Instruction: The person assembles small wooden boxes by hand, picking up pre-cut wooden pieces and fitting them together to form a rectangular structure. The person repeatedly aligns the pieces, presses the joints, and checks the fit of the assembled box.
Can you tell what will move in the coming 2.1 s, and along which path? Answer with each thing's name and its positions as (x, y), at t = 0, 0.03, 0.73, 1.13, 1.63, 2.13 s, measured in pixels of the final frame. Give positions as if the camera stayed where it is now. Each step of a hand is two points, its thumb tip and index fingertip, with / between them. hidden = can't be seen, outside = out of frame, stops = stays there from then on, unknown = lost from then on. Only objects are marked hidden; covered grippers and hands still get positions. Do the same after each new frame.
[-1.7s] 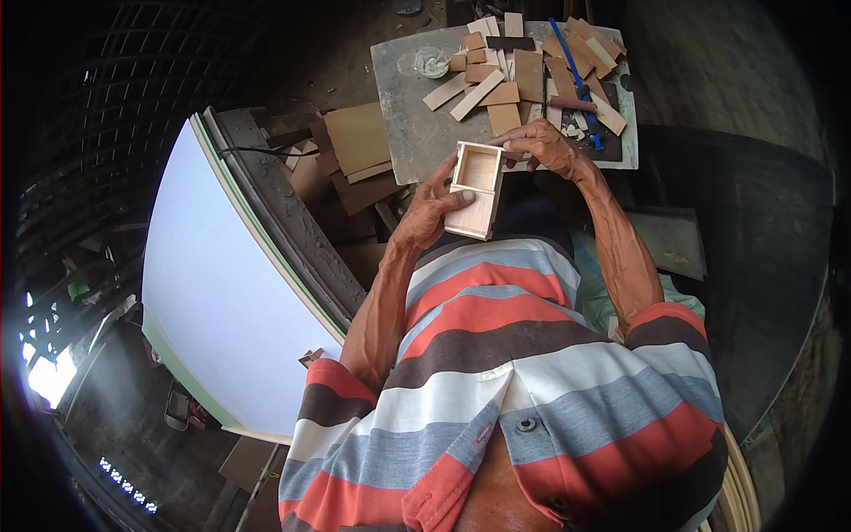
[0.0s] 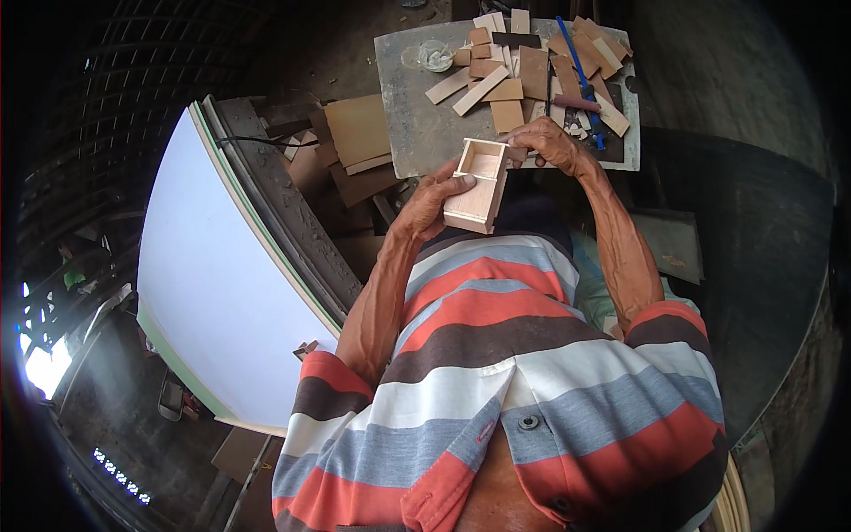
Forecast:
left hand: (471, 179)/(476, 162) (471, 179)/(476, 162) (472, 178)/(477, 161) (474, 182)/(478, 159) (480, 187)/(476, 158) (490, 192)/(480, 152)

